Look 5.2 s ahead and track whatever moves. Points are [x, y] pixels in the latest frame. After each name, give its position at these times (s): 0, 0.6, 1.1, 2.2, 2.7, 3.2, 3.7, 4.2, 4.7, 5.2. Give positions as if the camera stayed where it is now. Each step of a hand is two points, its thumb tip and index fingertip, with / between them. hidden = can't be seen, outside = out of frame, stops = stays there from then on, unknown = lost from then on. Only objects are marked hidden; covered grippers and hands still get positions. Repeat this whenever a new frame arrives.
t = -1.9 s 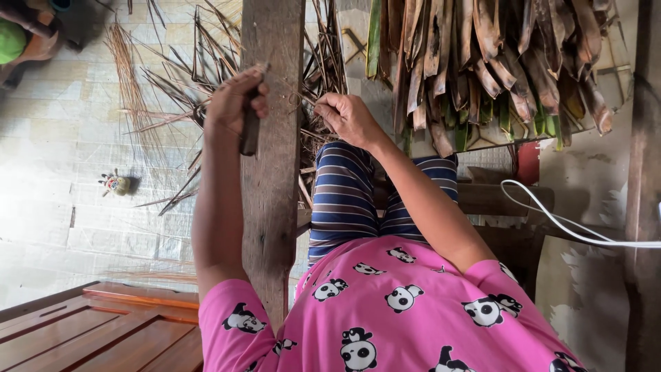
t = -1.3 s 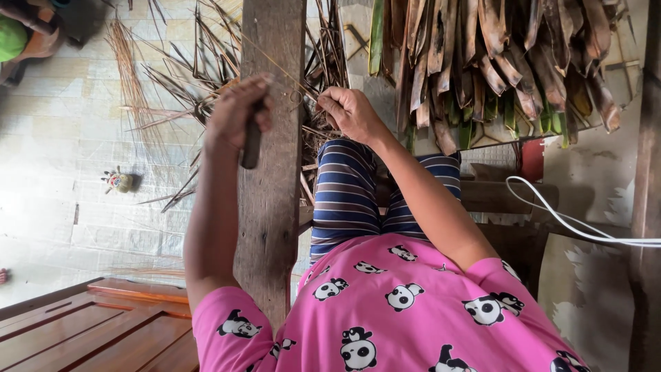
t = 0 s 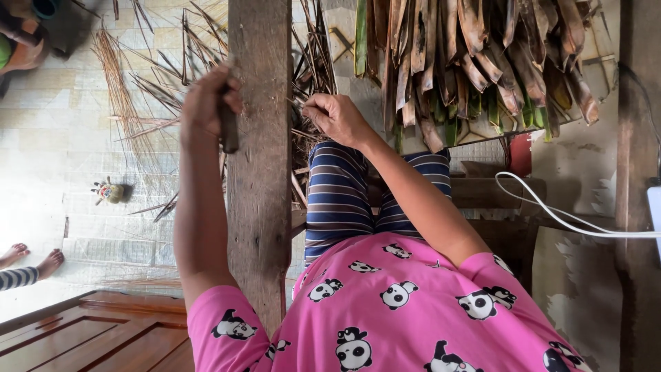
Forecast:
small knife with dark wooden handle: [227, 109] [277, 136] [200, 99] [183, 92] [280, 135] [266, 137] [288, 144] [256, 127] [234, 131] [281, 137]
left hand: [231, 65]/[237, 67] [288, 105]/[291, 97] [192, 52]/[203, 62] [172, 56]/[174, 42] [281, 107]/[284, 102] [269, 102]/[271, 101] [297, 117]/[300, 110] [261, 97]/[265, 91] [238, 93]/[241, 88] [289, 109]/[294, 102]

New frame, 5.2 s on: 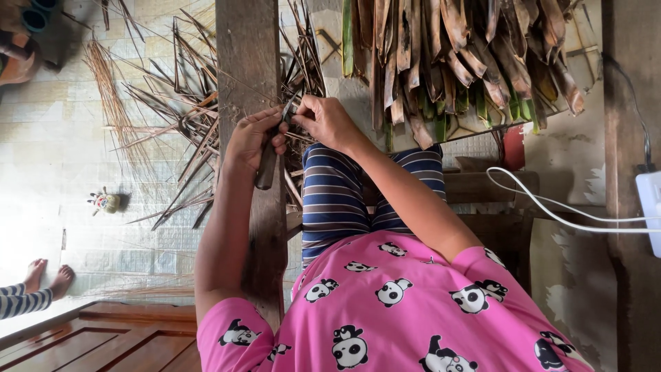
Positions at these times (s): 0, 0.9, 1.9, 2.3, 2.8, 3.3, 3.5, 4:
small knife with dark wooden handle: [273, 143] [266, 149] [247, 143] [272, 147] [222, 122] [270, 151] [259, 144] [241, 139]
left hand: [279, 114]/[284, 107] [272, 122]/[276, 112] [251, 109]/[255, 105] [281, 119]/[285, 113] [224, 89]/[228, 87] [273, 124]/[277, 117] [263, 115]/[267, 108] [241, 102]/[247, 97]

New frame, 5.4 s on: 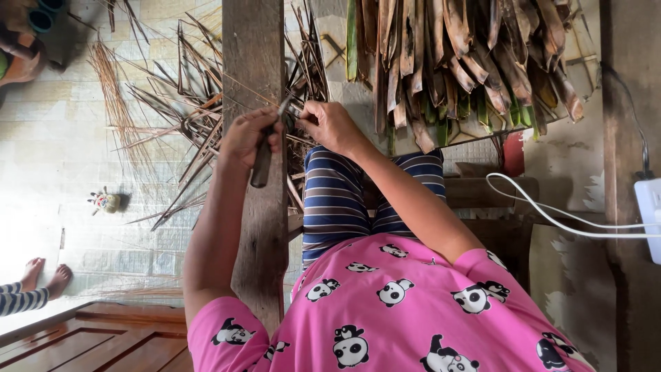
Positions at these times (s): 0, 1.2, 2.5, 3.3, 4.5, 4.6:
small knife with dark wooden handle: [266, 143] [218, 118] [242, 141] [201, 110] [252, 136] [276, 152]
left hand: [273, 116]/[275, 112] [215, 81]/[218, 78] [248, 105]/[254, 105] [186, 72]/[194, 73] [253, 103]/[256, 100] [280, 120]/[283, 113]

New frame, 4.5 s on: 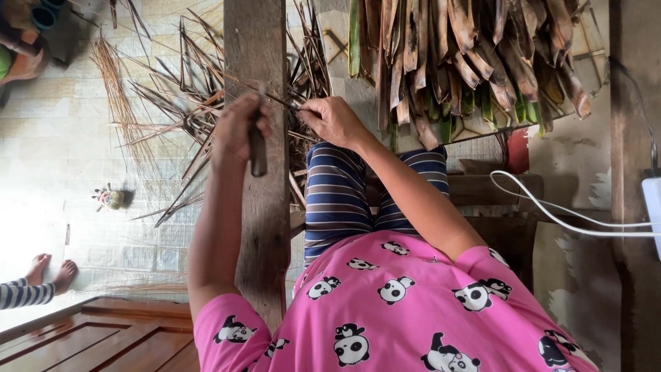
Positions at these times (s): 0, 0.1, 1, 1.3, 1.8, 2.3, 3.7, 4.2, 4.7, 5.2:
small knife with dark wooden handle: [255, 132] [279, 148] [238, 124] [200, 121] [285, 146] [261, 133] [240, 119] [275, 142] [210, 110] [275, 141]
left hand: [255, 99]/[259, 96] [283, 116]/[286, 109] [240, 89]/[245, 87] [194, 76]/[201, 78] [291, 114]/[295, 106] [266, 100]/[270, 97] [242, 83]/[245, 82] [282, 113]/[286, 104] [203, 78]/[206, 68] [282, 113]/[288, 100]
right hand: [298, 114]/[295, 120] [299, 112]/[300, 119] [299, 112]/[301, 124] [299, 110]/[300, 124] [302, 111]/[309, 121] [301, 113]/[307, 124] [301, 111]/[309, 128] [300, 111]/[297, 113] [300, 112]/[299, 115] [302, 107]/[304, 116]

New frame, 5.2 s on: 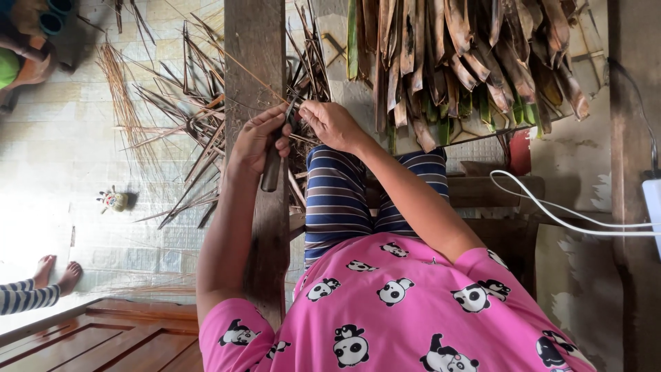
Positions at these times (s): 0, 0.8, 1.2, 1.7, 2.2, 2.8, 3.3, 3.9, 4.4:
small knife with dark wooden handle: [276, 145] [271, 144] [277, 145] [253, 131] [274, 150] [225, 131] [277, 141] [264, 146] [260, 139]
left hand: [283, 117]/[288, 105] [274, 115]/[279, 105] [284, 114]/[288, 106] [256, 99]/[260, 93] [282, 120]/[286, 111] [218, 93]/[223, 86] [284, 112]/[289, 103] [268, 114]/[274, 108] [267, 107]/[270, 106]
right hand: [302, 111]/[303, 120] [300, 111]/[300, 123] [298, 118]/[302, 125] [299, 120]/[297, 122] [298, 120]/[295, 119] [296, 117]/[297, 120] [302, 112]/[311, 129] [301, 114]/[311, 131] [310, 134]/[312, 146]

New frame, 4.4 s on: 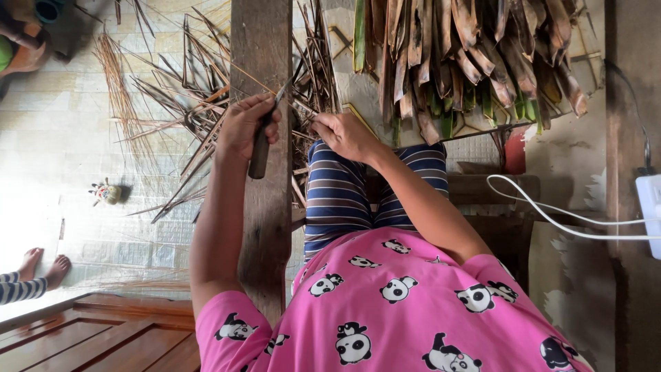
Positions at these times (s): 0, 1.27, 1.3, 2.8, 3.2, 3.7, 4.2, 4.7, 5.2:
small knife with dark wooden handle: [264, 132] [86, 66] [87, 65] [236, 164] [287, 191] [288, 190] [260, 178] [235, 154] [261, 146]
long thin palm leaf rib: [305, 109] [317, 177] [317, 177] [391, 98] [449, 91] [441, 86] [460, 83] [448, 109] [439, 98]
left hand: [272, 100]/[275, 99] [72, 35]/[67, 23] [68, 36]/[65, 23] [238, 128]/[252, 127] [308, 169]/[313, 156] [308, 170]/[310, 169] [285, 159]/[284, 162] [222, 110]/[231, 103] [256, 110]/[261, 96]
right hand: [316, 128]/[317, 140] [489, 294]/[487, 308] [492, 296]/[489, 310] [379, 206]/[372, 200] [331, 169]/[329, 163] [321, 176]/[315, 156] [323, 153]/[315, 135] [311, 115]/[312, 117] [288, 100]/[295, 107]

